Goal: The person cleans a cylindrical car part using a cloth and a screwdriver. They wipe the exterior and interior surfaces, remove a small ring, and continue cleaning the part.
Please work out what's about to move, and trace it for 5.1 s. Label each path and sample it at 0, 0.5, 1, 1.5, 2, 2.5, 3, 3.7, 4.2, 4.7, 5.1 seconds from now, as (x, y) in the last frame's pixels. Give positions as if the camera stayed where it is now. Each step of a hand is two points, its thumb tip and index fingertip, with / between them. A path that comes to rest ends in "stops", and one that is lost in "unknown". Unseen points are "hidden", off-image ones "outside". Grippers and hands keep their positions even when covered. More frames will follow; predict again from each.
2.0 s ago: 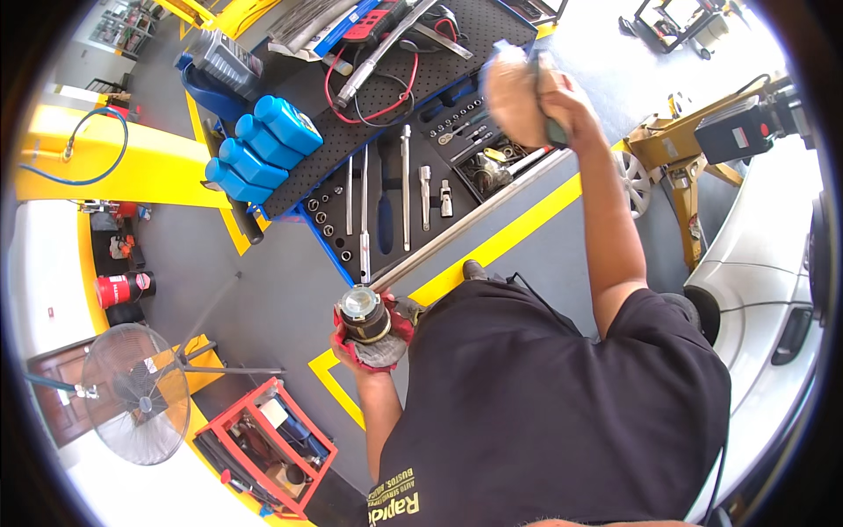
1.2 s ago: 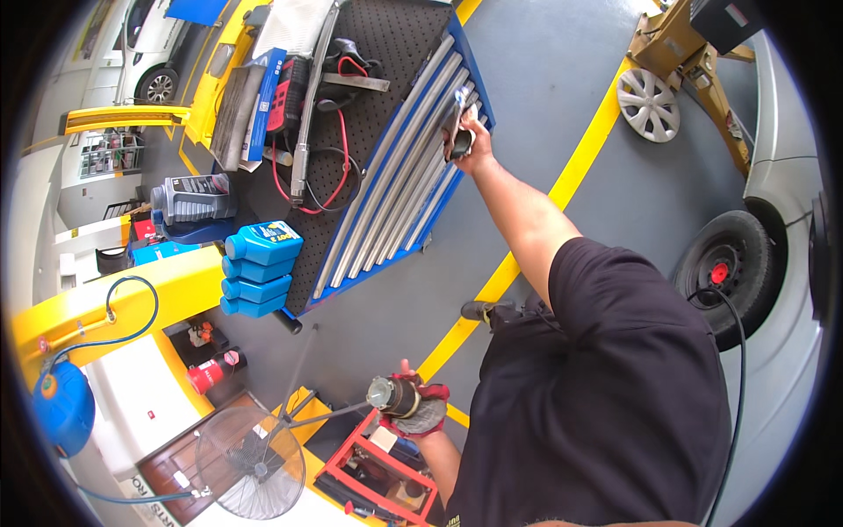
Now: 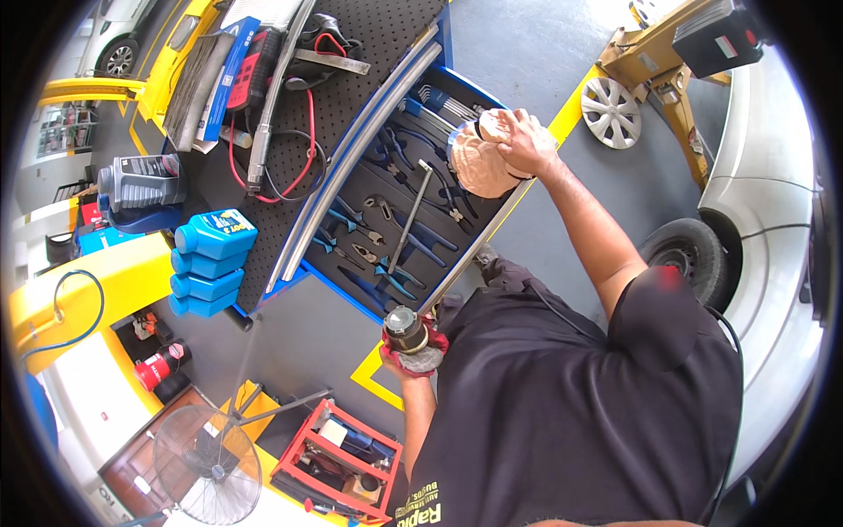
cylindrical filter element with metal cap: (406, 331) (356, 302) (347, 397) (343, 437) (359, 471) (461, 501) outside outside outside outside outside
dirty red and grey rag: (418, 358) (375, 326) (377, 415) (369, 448) (382, 473) (474, 493) (493, 526) outside outside outside outside
round green and peach cloth: (502, 137) (540, 127) (422, 247) (363, 319) (288, 430) outside (377, 511) (381, 467) (386, 514) outside outside
peach and blue cloth pads: (479, 162) (428, 122) hidden hidden hidden hidden hidden hidden hidden hidden hidden
blue drawer of pliers: (408, 211) (366, 188) (366, 188) hidden hidden hidden hidden hidden hidden hidden hidden
left hand: (380, 346)/(401, 315) (334, 319)/(351, 279) (331, 414)/(322, 381) (340, 449)/(329, 438) (362, 480)/(348, 470) (473, 509)/(453, 501) outside outside outside outside outside
right hand: (506, 143)/(508, 115) (575, 109)/(521, 93) (397, 230)/(393, 231) (335, 311)/(329, 314) (250, 422)/(265, 437) outside (390, 516)/(388, 515) (385, 472)/(382, 465) (384, 480)/(387, 476) outside outside

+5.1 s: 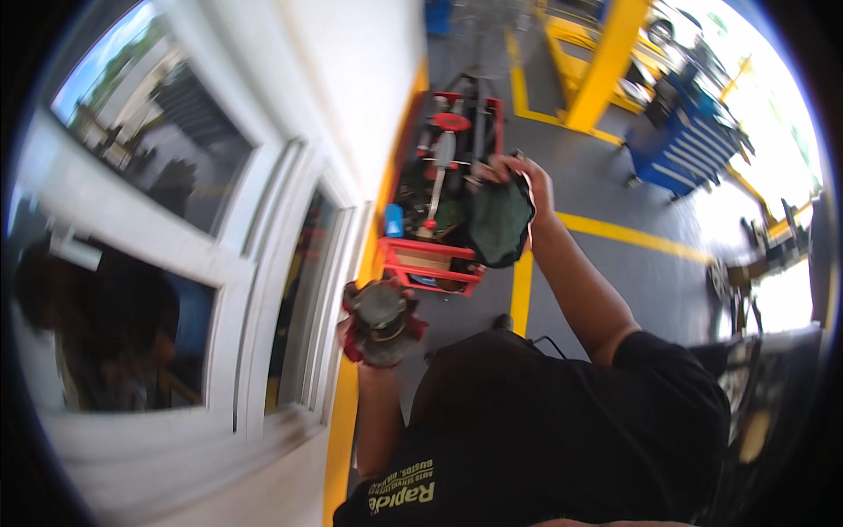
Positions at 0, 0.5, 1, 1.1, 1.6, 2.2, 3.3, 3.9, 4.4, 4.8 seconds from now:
cylindrical filter element with metal cap: (381, 311) (382, 316) (450, 272) (485, 258) (642, 223) (711, 195) (750, 161) (747, 142) (744, 137) (744, 133)
dirty red and grey rag: (382, 345) (384, 350) (439, 306) (471, 290) (620, 246) (691, 206) (739, 171) (740, 151) (741, 148) (737, 144)
round green and peach cloth: (501, 217) (543, 242) (572, 222) (607, 230) (675, 246) (759, 258) (757, 212) (759, 182) (745, 146) (741, 136)
left hand: (347, 310)/(372, 280) (345, 317)/(361, 286) (406, 263)/(442, 241) (441, 247)/(478, 230) (604, 205)/(624, 205) (692, 187)/(700, 196) (739, 155)/(743, 162) (737, 138)/(739, 143) (735, 134)/(734, 133) (731, 130)/(731, 129)
right hand: (516, 156)/(504, 170) (569, 217)/(529, 210) (603, 223)/(575, 210) (629, 227)/(597, 207) (680, 247)/(676, 232) (759, 258)/(757, 247) (761, 213)/(756, 201) (765, 183)/(756, 175) (745, 147)/(742, 138) (740, 137)/(738, 127)

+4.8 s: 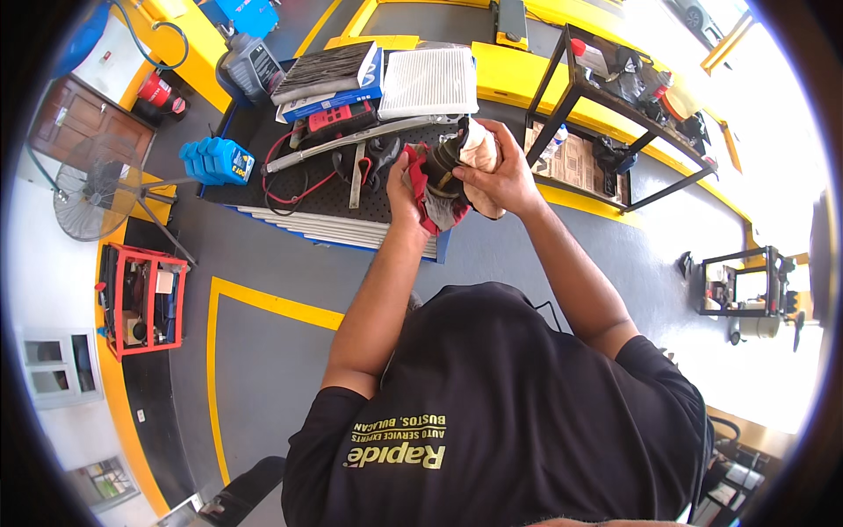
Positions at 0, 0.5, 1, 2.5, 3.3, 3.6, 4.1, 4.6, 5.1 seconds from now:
cylindrical filter element with metal cap: (447, 163) (427, 171) (418, 174) stops
dirty red and grey rag: (436, 207) (419, 209) stops
round green and peach cloth: (479, 161) (453, 164) (446, 176) (570, 184) (606, 166) (557, 125) (559, 216) (555, 234) (533, 260)
left hand: (403, 152)/(426, 144) (403, 164)/(397, 152) (371, 192)/(365, 177) (563, 207)/(586, 179) (595, 146)/(586, 114) (556, 110)/(533, 71) (590, 171)/(583, 141) (565, 196)/(565, 179) (592, 132)/(582, 121)
right hand: (451, 175)/(467, 124) (431, 176)/(448, 133) (437, 198)/(443, 145) (596, 168)/(581, 176) (599, 144)/(581, 127) (548, 126)/(573, 114) (517, 210)/(529, 174) (545, 205)/(539, 191) (540, 237)/(532, 211)

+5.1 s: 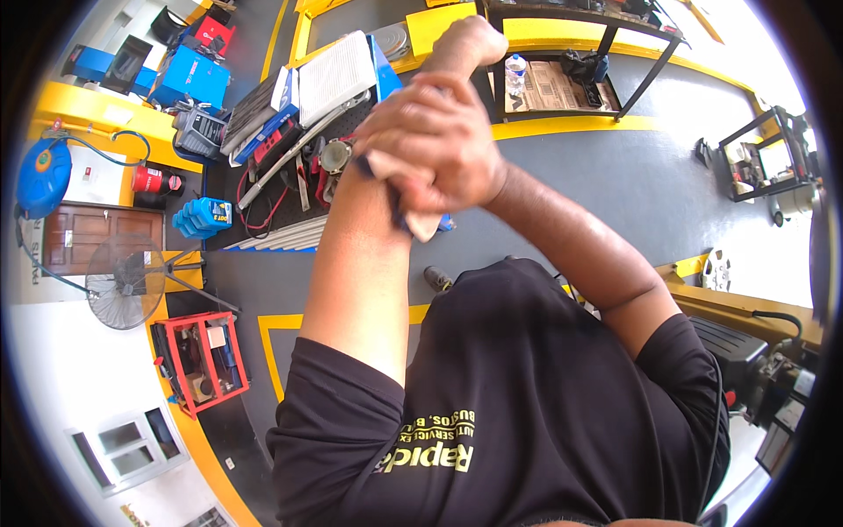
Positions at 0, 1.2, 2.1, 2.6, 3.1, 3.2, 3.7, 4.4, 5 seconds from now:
round green and peach cloth: (406, 191) (523, 69) (520, 73) (594, 138) (615, 161) (613, 163) (596, 157) (506, 118) (477, 24)
left hand: (497, 44)/(486, 40) (562, 100)/(540, 82) (486, 49)/(495, 55) (604, 130)/(593, 120) (651, 184)/(634, 166) (628, 176)/(610, 159) (624, 168)/(611, 150) (518, 118)/(499, 93) (525, 76)/(468, 21)
right hand: (405, 167)/(379, 148) (466, 84)/(481, 50) (491, 141)/(451, 128) (499, 103)/(478, 74) (503, 126)/(481, 103) (497, 124)/(478, 105) (483, 129)/(477, 123) (505, 142)/(493, 129) (537, 44)/(481, 25)

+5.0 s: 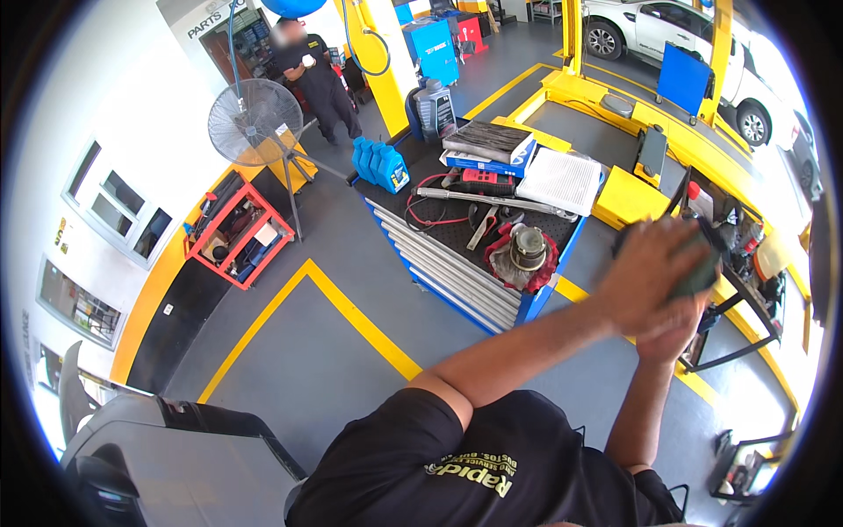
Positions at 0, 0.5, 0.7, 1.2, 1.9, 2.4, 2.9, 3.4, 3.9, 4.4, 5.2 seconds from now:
round green and peach cloth: (692, 261) (607, 308) (564, 239) (601, 274) (601, 288) (650, 287) (659, 286) (605, 287) (605, 287) (632, 301) (622, 299)
left hand: (688, 311)/(688, 254) (603, 341)/(625, 303) (587, 262)/(588, 249) (601, 274)/(587, 266) (607, 313)/(606, 262) (633, 342)/(651, 257) (622, 373)/(648, 280) (604, 306)/(610, 235) (598, 287)/(609, 268) (634, 319)/(632, 294) (626, 337)/(627, 275)
right hand: (703, 294)/(687, 256) (653, 309)/(614, 280) (648, 341)/(593, 286) (622, 331)/(621, 277) (593, 343)/(618, 264) (690, 305)/(665, 261) (662, 286)/(658, 262) (602, 297)/(607, 289) (601, 342)/(621, 279) (630, 319)/(637, 289) (645, 278)/(641, 261)

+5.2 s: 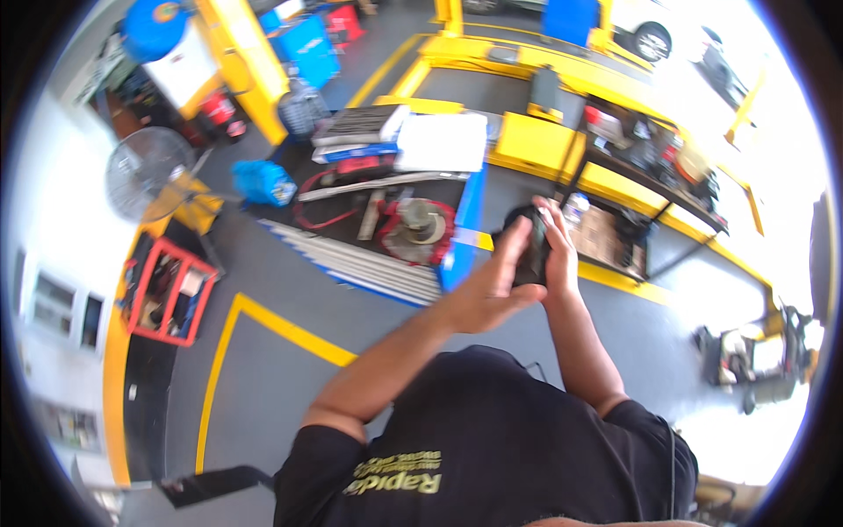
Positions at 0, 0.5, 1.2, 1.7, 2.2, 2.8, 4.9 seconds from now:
round green and peach cloth: (527, 245) (767, 285) (754, 255) (636, 286) (594, 294) (646, 351) (690, 200)
right hand: (549, 216)/(541, 199) (675, 455)/(708, 469) (629, 425)/(622, 390) (602, 499)/(602, 453) (608, 279)/(589, 282) (670, 353)/(655, 331) (730, 186)/(724, 183)

